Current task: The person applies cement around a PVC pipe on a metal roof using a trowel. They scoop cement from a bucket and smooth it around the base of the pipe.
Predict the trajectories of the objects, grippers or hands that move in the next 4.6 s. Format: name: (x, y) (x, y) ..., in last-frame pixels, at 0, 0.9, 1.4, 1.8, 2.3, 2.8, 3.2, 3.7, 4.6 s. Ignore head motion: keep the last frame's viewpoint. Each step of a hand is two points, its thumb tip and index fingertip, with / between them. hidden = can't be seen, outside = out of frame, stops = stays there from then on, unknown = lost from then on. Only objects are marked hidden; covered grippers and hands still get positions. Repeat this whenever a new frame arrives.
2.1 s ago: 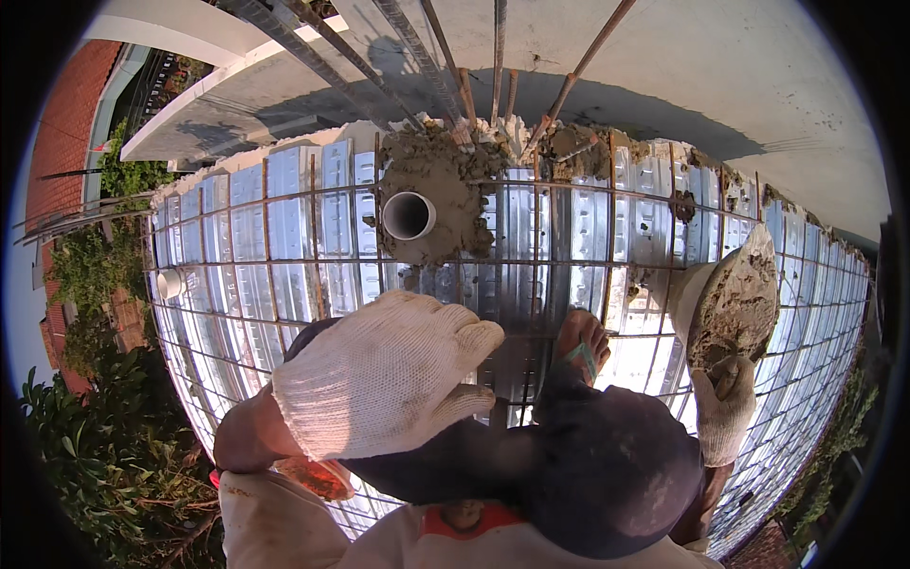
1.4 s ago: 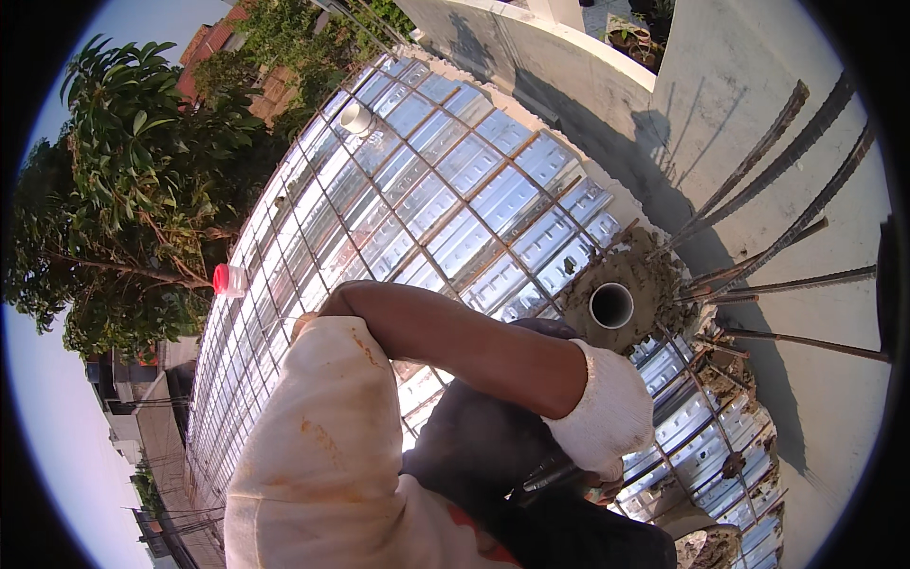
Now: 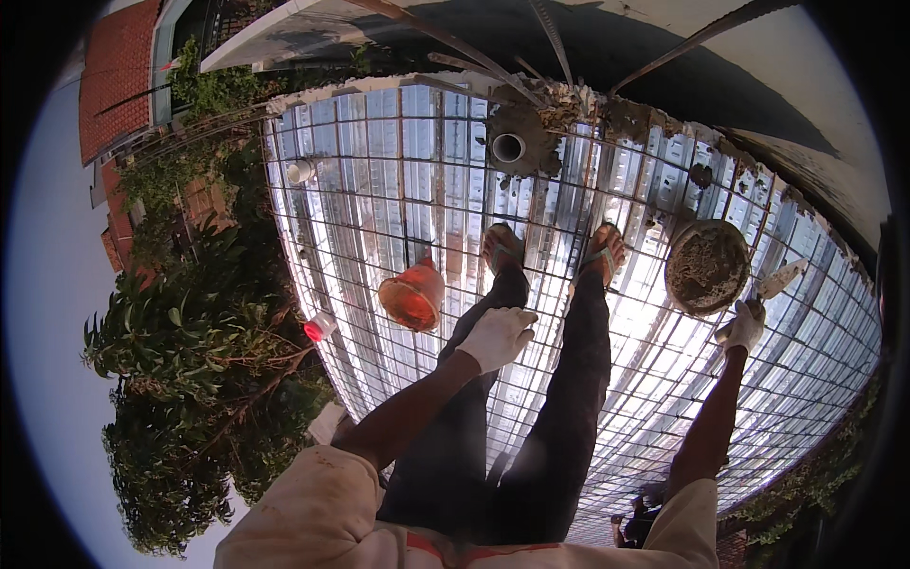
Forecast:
metal cement trowel: (772, 284) (634, 237) (346, 151) (296, 141) (290, 147) (311, 124) (320, 92) (331, 124) (341, 160)
cement-coated bucket: (707, 266) (613, 263) (375, 181) (332, 154) (326, 149) (331, 147) (358, 149) stops
left hand: (531, 332)/(533, 318) (471, 340)/(476, 333) (422, 297)/(435, 299) (391, 269)/(408, 268) (335, 230)/(345, 223) (312, 168)/(290, 173) (309, 172)/(316, 178) (299, 177)/(313, 170) (297, 177)/(307, 169)
right hand: (738, 304)/(745, 294) (607, 302)/(613, 293) (358, 203)/(357, 193) (310, 168)/(310, 160) (302, 171)/(305, 159) (320, 135)/(329, 131) (333, 105)/(338, 101) (337, 109)/(337, 101) (354, 151)/(367, 140)

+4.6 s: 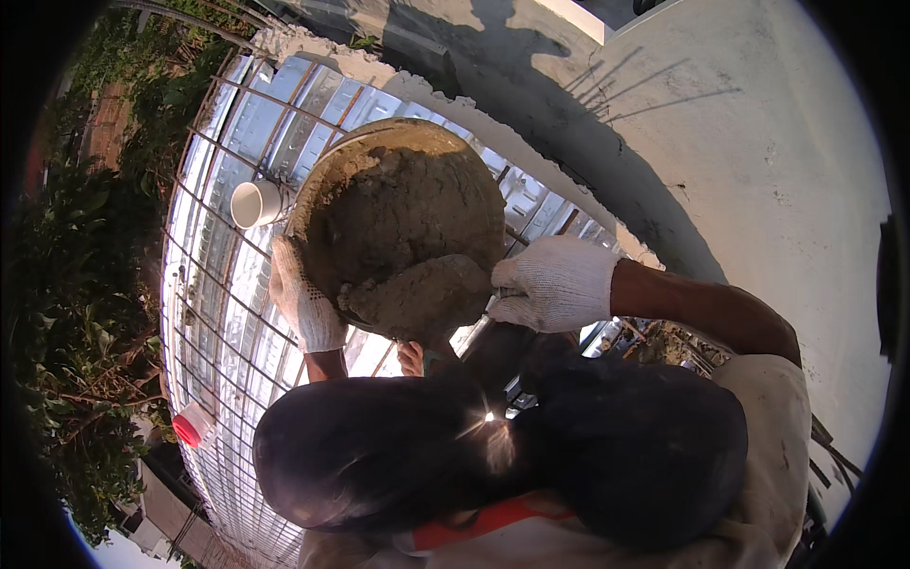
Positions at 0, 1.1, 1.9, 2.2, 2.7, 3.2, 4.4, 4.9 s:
metal cement trowel: (434, 296) (614, 220) (640, 221) (608, 250) (459, 214) (447, 223) (448, 252) (602, 211)
cement-coated bucket: (398, 228) (361, 232) (363, 230) (369, 228) (384, 223) (389, 220) (382, 225) (373, 231)
left hand: (274, 245)/(297, 226) (251, 244)/(275, 223) (250, 246)/(270, 225) (257, 243)/(278, 222) (269, 230)/(291, 218) (272, 226)/(299, 216) (261, 239)/(291, 221) (255, 247)/(281, 225)
right hand: (500, 313)/(524, 297) (642, 259)/(650, 258) (648, 255)/(641, 268) (628, 280)/(634, 304) (549, 251)/(554, 232) (530, 224)/(519, 206) (539, 253)/(522, 226) (639, 260)/(649, 257)

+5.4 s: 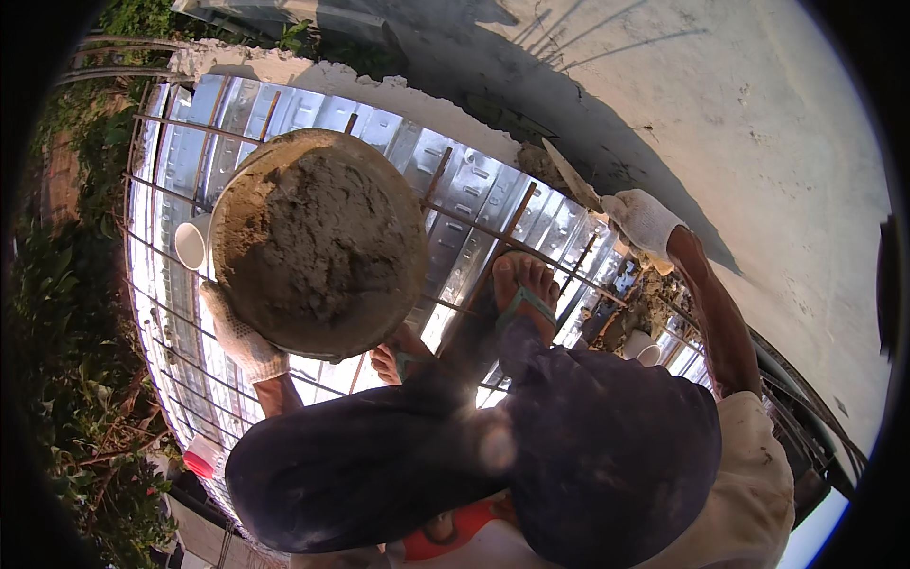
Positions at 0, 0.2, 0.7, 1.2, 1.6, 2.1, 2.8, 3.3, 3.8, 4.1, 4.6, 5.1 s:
metal cement trowel: (574, 181) (596, 211) (556, 174) (597, 222) (582, 186) (571, 186) (401, 260) (402, 285) (334, 233) (362, 219) (388, 287) (349, 165)
cement-coated bucket: (318, 243) (322, 242) (325, 238) (324, 240) (328, 235) (335, 234) (350, 233) (350, 240) (340, 240) (344, 247) (345, 243) (340, 250)
left hand: (205, 293)/(223, 262) (209, 289)/(229, 258) (209, 285)/(231, 255) (206, 289)/(230, 259) (210, 282)/(229, 254) (221, 276)/(237, 253) (251, 262)/(267, 248) (271, 277)/(266, 262) (230, 294)/(250, 273) (241, 299)/(255, 278) (257, 297)/(262, 281) (225, 307)/(247, 273)
right hand: (610, 199)/(623, 226) (620, 239)/(634, 254) (589, 186)/(608, 194) (622, 251)/(640, 263) (613, 211)/(625, 234) (615, 246)/(621, 239) (462, 281)/(480, 266) (464, 316)/(477, 293) (433, 274)/(437, 254) (453, 240)/(467, 220) (458, 301)/(472, 283) (455, 211)/(458, 191)

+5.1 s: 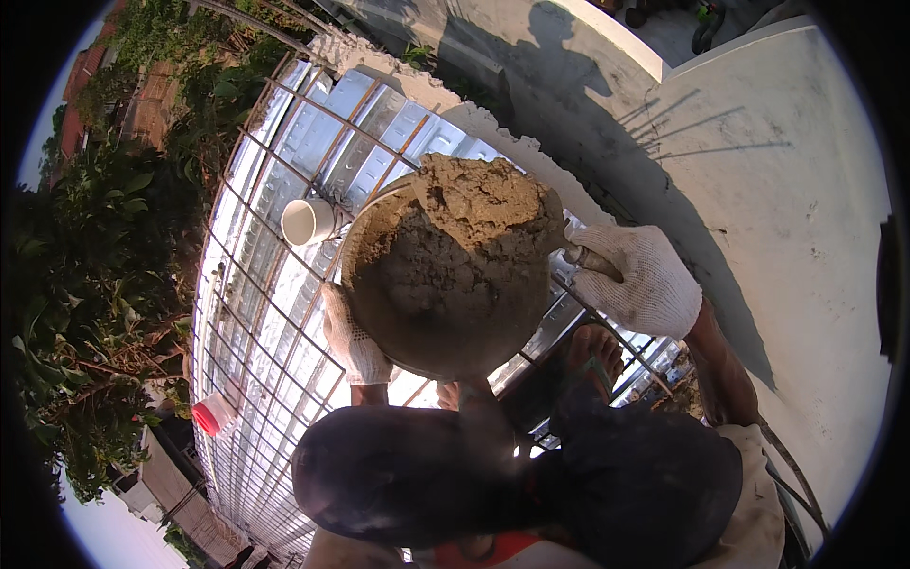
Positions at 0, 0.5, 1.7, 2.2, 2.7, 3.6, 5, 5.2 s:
metal cement trowel: (500, 209) (542, 141) (555, 179) (493, 298) (511, 271) (478, 322) (513, 149) (565, 163)
cement-coated bucket: (449, 277) (442, 272) (448, 271) (458, 270) (471, 272) (454, 271) stops
left hand: (324, 291)/(352, 267) (320, 292)/(342, 273) (330, 290)/(353, 278) (344, 284)/(372, 283) (375, 256)/(401, 269) (338, 289)/(361, 279) (324, 290)/(351, 277) (331, 284)/(359, 273)
right hand: (580, 276)/(583, 260) (569, 199)/(577, 194) (592, 209)/(597, 230) (581, 321)/(576, 297) (564, 275)/(554, 253) (545, 356)/(559, 343) (541, 166)/(566, 181) (594, 180)/(607, 203)

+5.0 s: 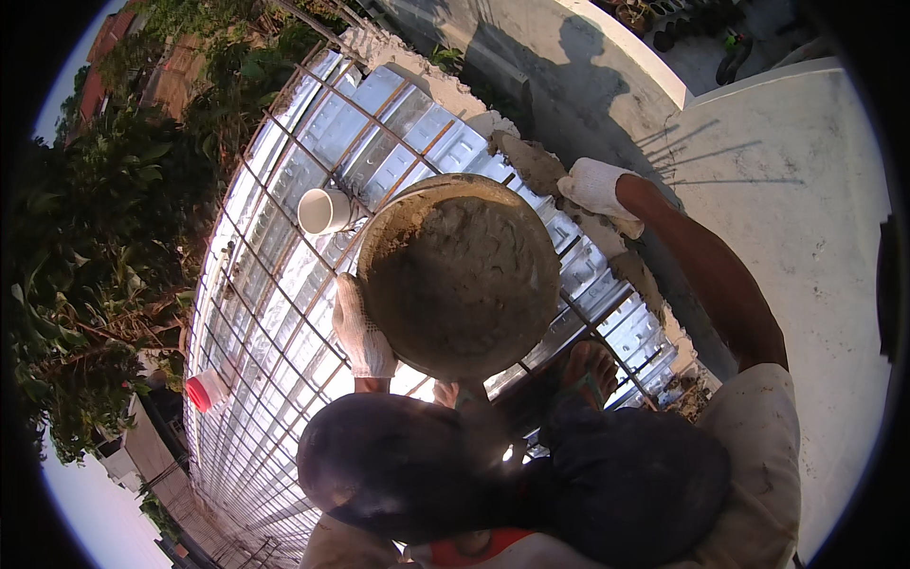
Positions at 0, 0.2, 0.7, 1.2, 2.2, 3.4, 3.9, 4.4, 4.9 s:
metal cement trowel: (537, 165) (586, 186) (582, 186) (550, 201) (534, 320) (458, 193) (426, 64) stops
cement-coated bucket: (458, 276) (464, 275) (463, 278) (458, 278) (492, 281) (469, 288) (474, 278) stops
left hand: (339, 280)/(367, 270) (347, 275)/(375, 267) (341, 282)/(371, 274) (344, 284)/(368, 281) (413, 248)/(421, 255) (361, 282)/(389, 293) (365, 281)/(392, 294) (364, 284)/(390, 297) (361, 289)/(388, 300)
right hand: (563, 185)/(585, 202) (613, 205)/(622, 229) (597, 209)/(600, 233) (580, 223)/(592, 242) (579, 343)/(596, 332) (540, 237)/(541, 223) (445, 93)/(458, 87) (449, 88)/(454, 83) (445, 93)/(453, 90)

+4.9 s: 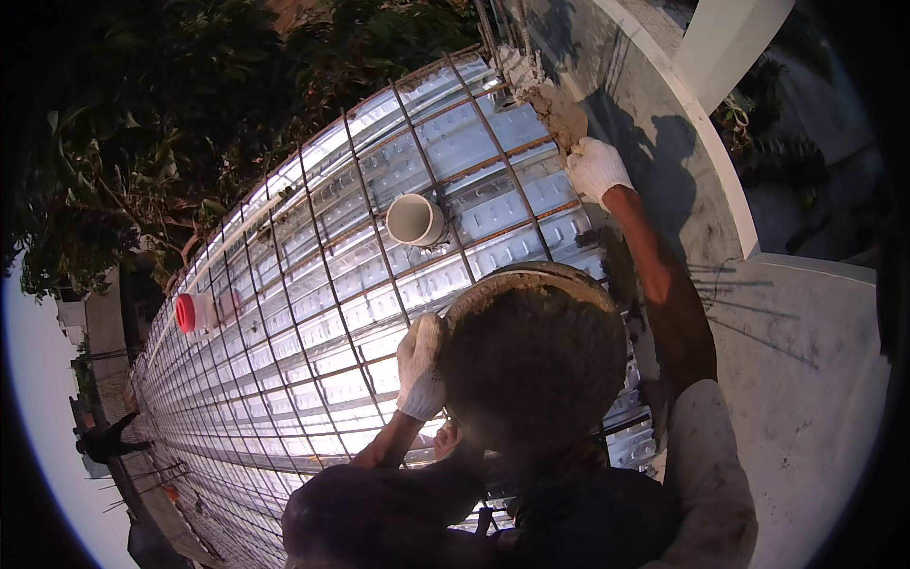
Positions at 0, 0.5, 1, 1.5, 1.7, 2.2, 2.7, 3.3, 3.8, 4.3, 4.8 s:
metal cement trowel: (566, 121) (574, 112) (568, 170) (545, 115) (586, 165) hidden hidden (620, 350) (619, 358) (647, 484) outside
cement-coated bucket: (532, 356) (533, 356) (532, 356) (532, 357) (539, 357) (535, 358) (497, 408) (307, 363) (296, 266) (261, 263) (261, 263)
left hand: (426, 318)/(444, 339) (425, 316)/(447, 336) (425, 318)/(446, 337) (429, 314)/(448, 332) (438, 312)/(457, 330) (457, 309)/(446, 312) (478, 401)/(502, 418) (195, 257)/(243, 270) (221, 242)/(244, 256) (277, 422)/(283, 425) outside
right hand: (573, 160)/(577, 160) (590, 149)/(596, 149) (585, 183)/(582, 204) (556, 128)/(558, 145) (617, 182)/(609, 207) (623, 385)/(614, 383) (611, 387)/(607, 381) (602, 392)/(604, 384) (600, 399)/(603, 391) (635, 533)/(637, 529) outside

